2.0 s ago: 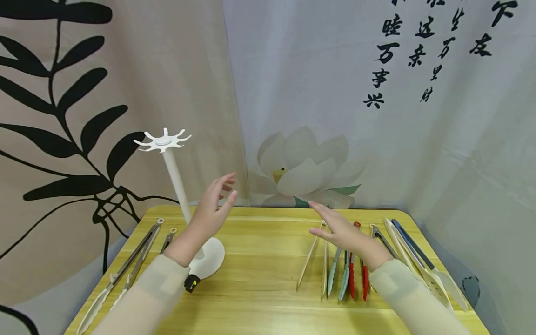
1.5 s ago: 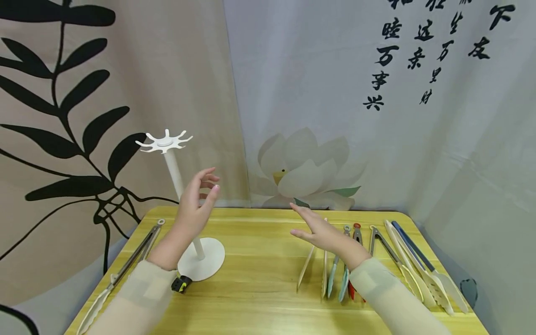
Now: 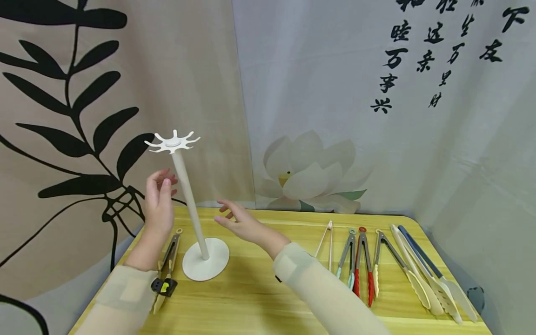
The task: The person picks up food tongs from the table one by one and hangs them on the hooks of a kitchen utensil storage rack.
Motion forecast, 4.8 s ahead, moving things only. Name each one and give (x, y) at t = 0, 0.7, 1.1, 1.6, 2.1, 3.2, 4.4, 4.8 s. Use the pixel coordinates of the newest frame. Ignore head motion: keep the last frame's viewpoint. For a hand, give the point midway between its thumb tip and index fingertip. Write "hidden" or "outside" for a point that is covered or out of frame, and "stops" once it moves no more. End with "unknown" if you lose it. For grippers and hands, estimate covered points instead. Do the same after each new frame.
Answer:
white utensil rack with hooks: (192, 204) (192, 204) (191, 204) (191, 204) (190, 204) (200, 205) (214, 206) (221, 206)
left hand: (163, 174) (170, 166) (175, 167) (175, 166) (176, 166) (186, 168) (203, 167) (210, 166)
right hand: (211, 209) (197, 195) (188, 195) (186, 199) (186, 199) (195, 199) (210, 200) (216, 199)

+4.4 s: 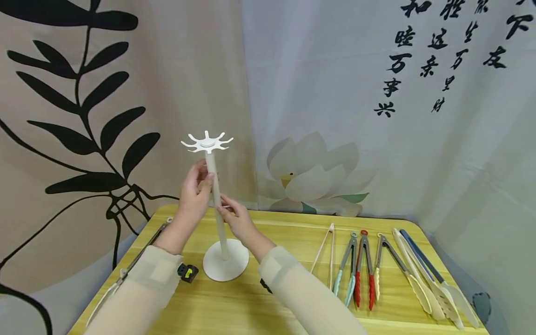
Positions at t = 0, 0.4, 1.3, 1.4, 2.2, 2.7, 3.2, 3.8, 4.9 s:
white utensil rack with hooks: (218, 206) (225, 205) (238, 207) (240, 207) (254, 207) (263, 207) (274, 208) (281, 208) (282, 208)
left hand: (208, 167) (214, 166) (231, 167) (233, 167) (249, 168) (259, 168) (271, 167) (281, 167) (282, 170)
right hand: (213, 199) (220, 199) (234, 200) (236, 200) (250, 199) (260, 199) (270, 200) (278, 200) (280, 201)

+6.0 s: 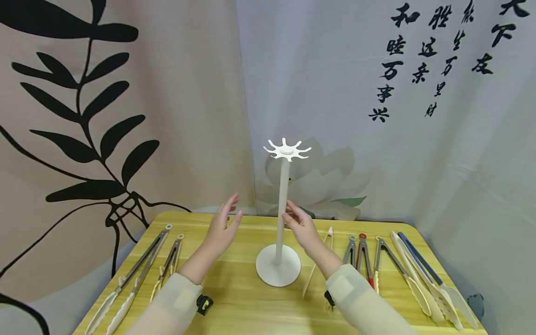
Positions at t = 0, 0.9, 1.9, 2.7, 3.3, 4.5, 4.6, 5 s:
pale yellow silicone and steel tongs: (167, 271) (167, 271) (167, 271) (170, 267) (170, 267) (173, 267) (175, 265) (179, 260)
left hand: (236, 201) (187, 247) (172, 262) (167, 273) (165, 272) (167, 269) (168, 266) (174, 257)
right hand: (278, 206) (299, 174) (283, 146) (274, 155) stops

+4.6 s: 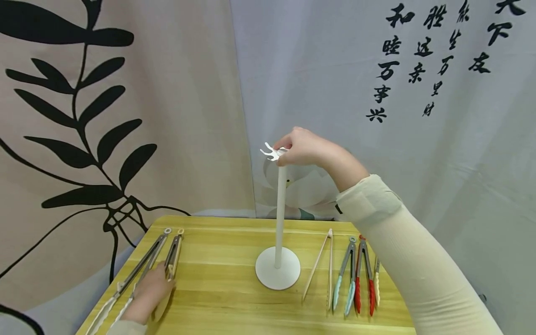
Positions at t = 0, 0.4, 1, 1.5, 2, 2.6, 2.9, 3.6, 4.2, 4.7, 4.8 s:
pale yellow silicone and steel tongs: (169, 270) (172, 265) (178, 254) (187, 244) (193, 237) (204, 224) (208, 217) (221, 207) (230, 205) (238, 204) (238, 203)
left hand: (166, 270) (171, 261) (177, 251) (185, 241) (193, 233) (204, 224) (209, 219) (221, 215) (228, 213) (234, 213) (235, 213)

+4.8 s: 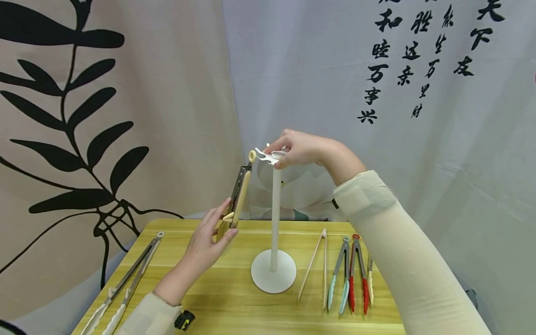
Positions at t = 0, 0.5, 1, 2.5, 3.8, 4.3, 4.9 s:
pale yellow silicone and steel tongs: (235, 203) (239, 203) (242, 204) (248, 204) (254, 204) stops
left hand: (230, 214) (231, 215) (233, 215) (241, 217) (249, 217) stops

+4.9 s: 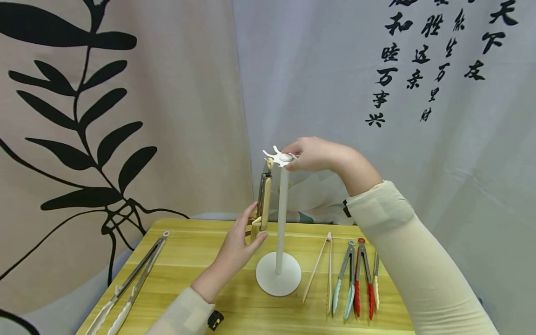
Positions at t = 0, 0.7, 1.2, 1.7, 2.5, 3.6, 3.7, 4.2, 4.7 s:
left hand: (257, 218) (241, 222) (209, 231) (171, 245) (143, 270) (133, 287) stops

